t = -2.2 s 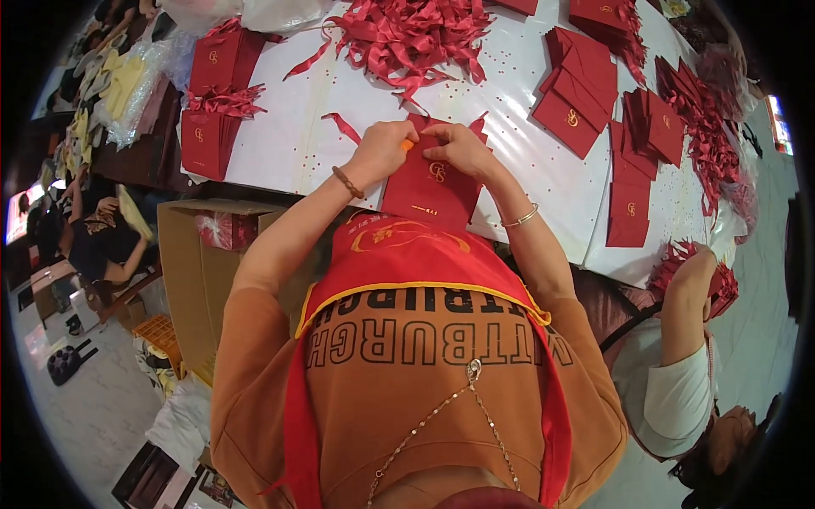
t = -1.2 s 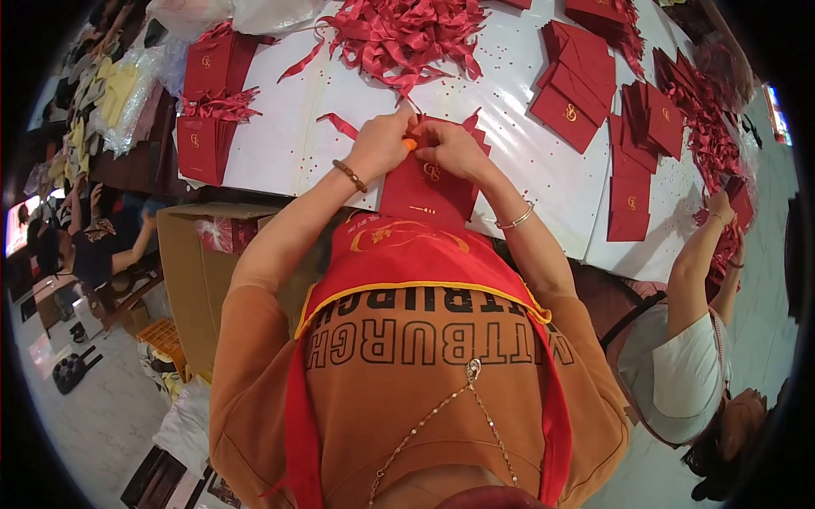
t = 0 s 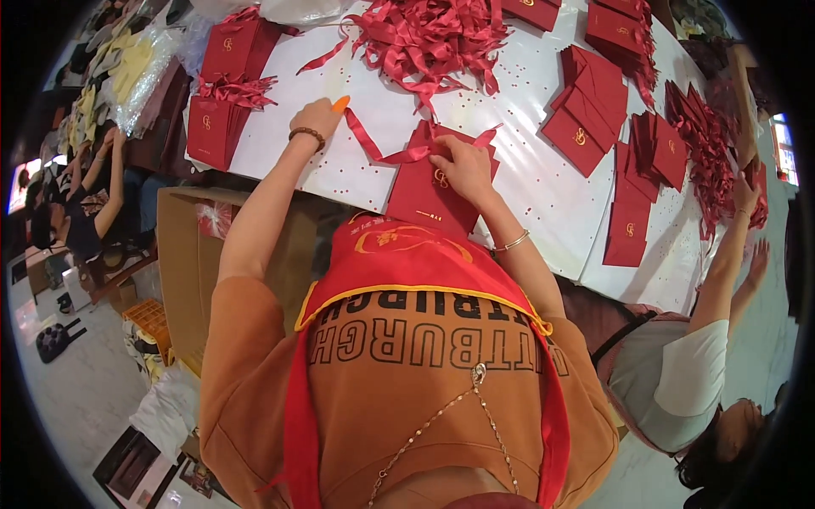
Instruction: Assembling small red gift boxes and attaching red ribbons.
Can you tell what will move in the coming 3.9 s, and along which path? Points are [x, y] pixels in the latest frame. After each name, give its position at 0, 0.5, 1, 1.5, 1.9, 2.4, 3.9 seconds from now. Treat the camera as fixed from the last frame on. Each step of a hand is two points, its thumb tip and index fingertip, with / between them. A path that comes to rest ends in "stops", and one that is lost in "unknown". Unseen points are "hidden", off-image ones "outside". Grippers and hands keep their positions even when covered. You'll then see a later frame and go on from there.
red satin ribbon: [374, 155] [380, 156] [418, 151] [385, 131] hidden hidden hidden
left hand: [346, 105]/[333, 108] [395, 105]/[395, 102] [431, 124]/[432, 114] [349, 69]/[356, 51] [449, 163]/[454, 160] [451, 160]/[454, 158] [443, 161]/[452, 149]
right hand: [433, 157]/[439, 140] [430, 157]/[436, 141] [471, 170]/[476, 154] [465, 166]/[474, 154] [462, 169]/[468, 151] [464, 169]/[468, 150] [456, 169]/[458, 150]

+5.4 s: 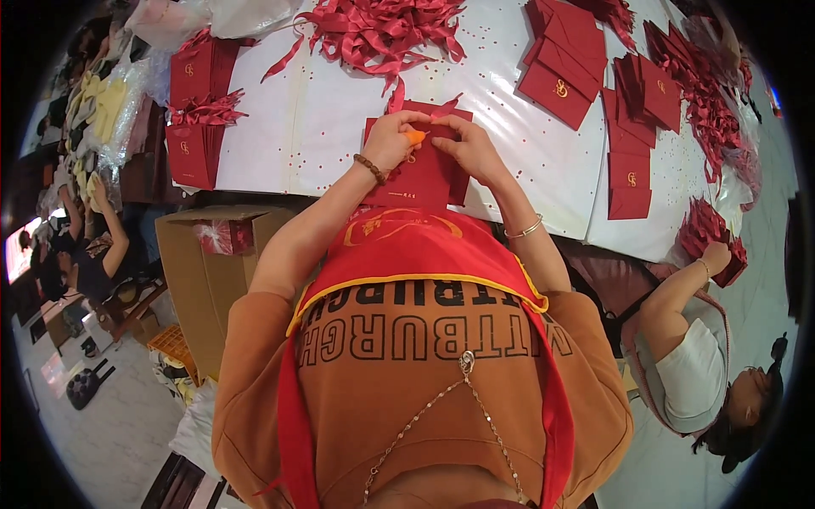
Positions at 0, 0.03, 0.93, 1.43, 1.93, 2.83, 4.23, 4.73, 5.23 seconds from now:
red paper gift bag with gold logo: [415, 167] [415, 166] [406, 175] [391, 169] [385, 170] [378, 163] [369, 163] [273, 166] [263, 160]
red paper gift bag with gold logo: hidden hidden hidden [455, 184] [455, 184] [455, 184] hidden [416, 148] [419, 148]
red satin ribbon: hidden hidden hidden [378, 163] [375, 164] [375, 158] [383, 116] [281, 126] [287, 116]
left hand: [420, 136]/[429, 122] [420, 137]/[429, 122] [421, 139]/[421, 129] [413, 129]/[408, 133] [409, 130]/[409, 134] [388, 97]/[395, 94] [370, 125]/[370, 120] [257, 138]/[244, 130] [392, 73]/[390, 56]
right hand: [436, 142]/[434, 124] [436, 141]/[434, 123] [431, 144]/[433, 129] [422, 143]/[422, 130] [418, 145]/[416, 133] [422, 144]/[422, 131] [413, 119]/[419, 112] [429, 120]/[426, 109] [435, 114]/[434, 107]

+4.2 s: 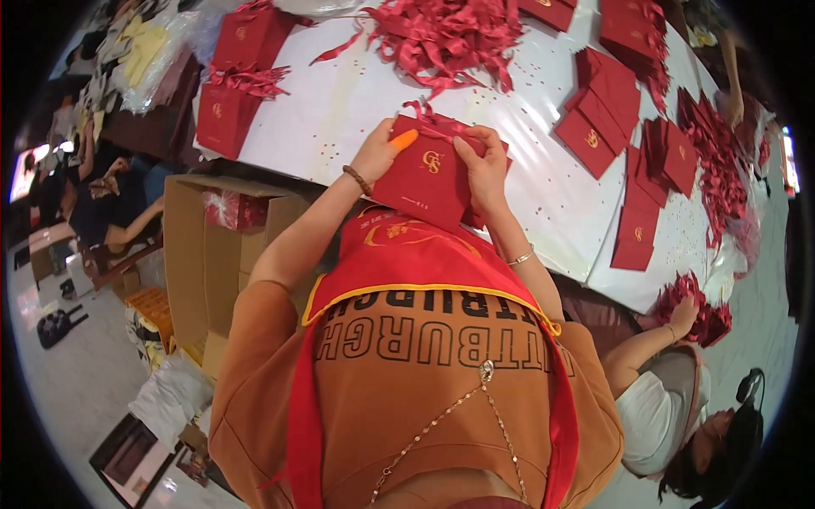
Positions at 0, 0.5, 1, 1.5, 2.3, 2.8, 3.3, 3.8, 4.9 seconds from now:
red paper gift bag with gold logo: [427, 172] [309, 150] [322, 140] stops
red paper gift bag with gold logo: hidden [452, 167] [454, 167] [456, 167] [452, 179] [452, 181] [450, 185] [456, 190] [441, 185]
red satin ribbon: [434, 130] [323, 112] [335, 105] stops
red satin ribbon: hidden hidden hidden [380, 50] [392, 95] [387, 107] [388, 114] [391, 122] [426, 154]
left hand: [414, 134]/[414, 129] [294, 118]/[283, 107] [443, 89]/[444, 72] [369, 49]/[392, 28] [427, 132]/[429, 130] [434, 144]/[437, 142] [435, 148]/[437, 144] [439, 157]/[441, 147] [444, 120]/[446, 119]
right hand: [459, 139]/[465, 134] [472, 143]/[470, 132] [478, 139]/[478, 132] [475, 135]/[479, 125] [461, 138]/[462, 133] [449, 155]/[456, 142] [446, 162]/[451, 142] [449, 159]/[450, 143] [436, 170]/[442, 162]

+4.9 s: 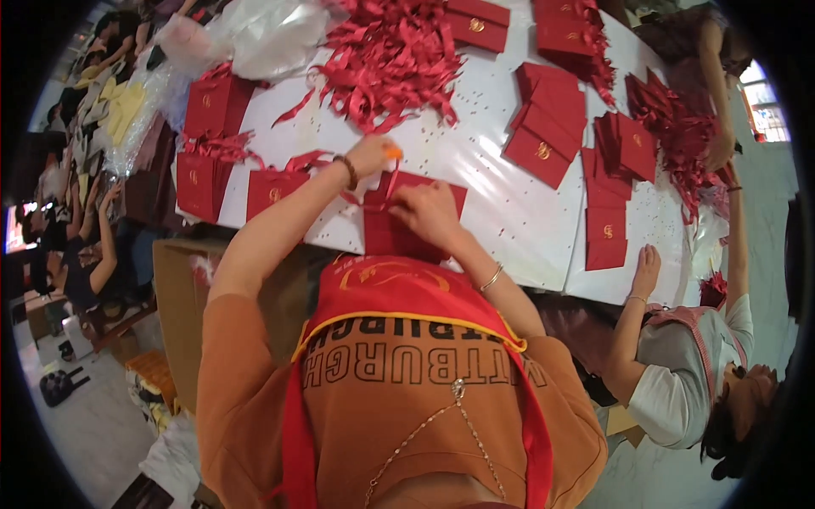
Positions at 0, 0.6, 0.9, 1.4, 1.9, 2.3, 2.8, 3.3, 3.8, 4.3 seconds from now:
red satin ribbon: [385, 197] [338, 194] [348, 182] [359, 181] [404, 178] [403, 177] [361, 203] [361, 210] stops
left hand: [395, 162]/[399, 160] [294, 210]/[305, 191] [307, 158]/[317, 151] [344, 222]/[353, 216] [393, 183]/[393, 179] [391, 186]/[392, 184] [419, 198]/[420, 194] [421, 199]/[423, 195] [420, 199]/[420, 196] [421, 203]/[424, 187]
right hand: [394, 211]/[398, 202] [409, 194]/[410, 182] [408, 194]/[409, 180] [408, 194]/[409, 180] [409, 189]/[410, 184] [432, 202]/[435, 188] [439, 205]/[445, 195] [434, 204]/[438, 191] stops

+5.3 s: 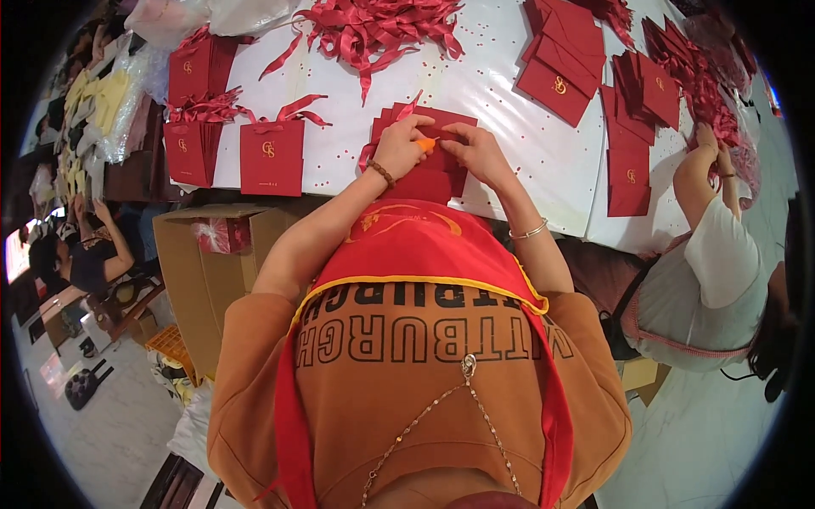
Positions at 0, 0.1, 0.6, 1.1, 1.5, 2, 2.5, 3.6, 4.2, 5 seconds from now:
red paper gift bag with gold logo: [425, 171] [425, 169] [426, 172] [426, 172] [422, 175] [422, 174] [422, 173] [418, 175] [407, 173] [404, 176]
red satin ribbon: [365, 155] [365, 155] [367, 158] [367, 157] [364, 156] [363, 158] [364, 157] [361, 152] [401, 156] [406, 154]
left hand: [428, 143]/[432, 125] [428, 143]/[431, 125] [428, 143]/[432, 129] [430, 143]/[434, 128] [429, 140]/[432, 128] [429, 141]/[430, 130] [426, 139]/[431, 127] [424, 136]/[426, 119] [420, 132]/[419, 132] [432, 101]/[428, 104]
right hand: [444, 144]/[444, 134] [444, 143]/[442, 132] [445, 144]/[442, 134] [445, 146]/[443, 137] [444, 145]/[440, 131] [443, 146]/[441, 133] [443, 143]/[441, 128] [438, 145]/[439, 132] [432, 148]/[427, 135] [433, 153]/[434, 138]

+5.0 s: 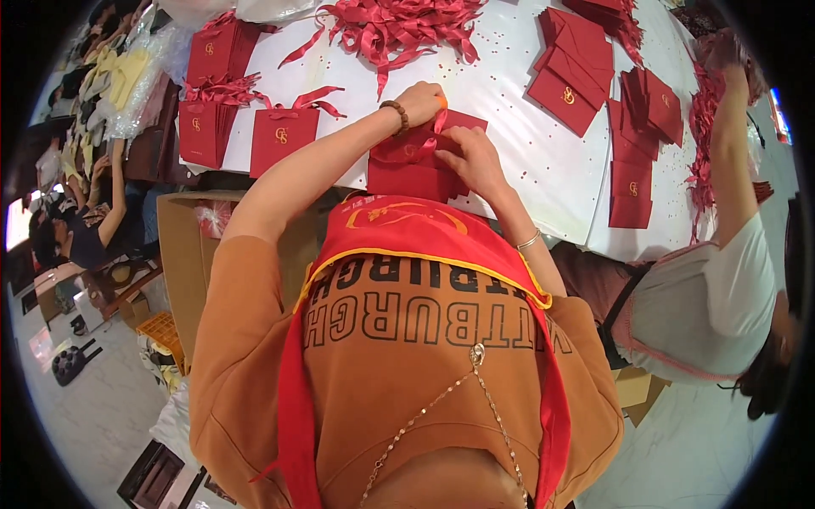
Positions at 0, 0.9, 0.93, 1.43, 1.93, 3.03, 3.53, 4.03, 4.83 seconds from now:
red paper gift bag with gold logo: [413, 172] [436, 152] [438, 147] [421, 152] [419, 151] [421, 160] [420, 160] [419, 164] [415, 165]
red satin ribbon: [415, 153] [449, 93] [447, 92] [411, 100] [400, 94] [407, 102] [406, 101] [393, 108] [436, 110]
red satin ribbon: hidden hidden hidden hidden [331, 106] [360, 97] [357, 97] [356, 102] [369, 153]
left hand: [444, 102]/[440, 105] [421, 113]/[425, 98] [420, 116]/[418, 96] [387, 98]/[404, 73] [333, 71]/[338, 59] [396, 124]/[401, 123] [398, 121]/[397, 117] [399, 132]/[400, 125] [395, 127]/[387, 129]
right hand: [442, 151]/[444, 137] [472, 118]/[469, 108] [479, 112]/[478, 102] [429, 145]/[429, 130] [421, 130]/[422, 104] [415, 135]/[414, 112] [412, 134]/[410, 112] [411, 135]/[407, 121] [410, 147]/[410, 132]

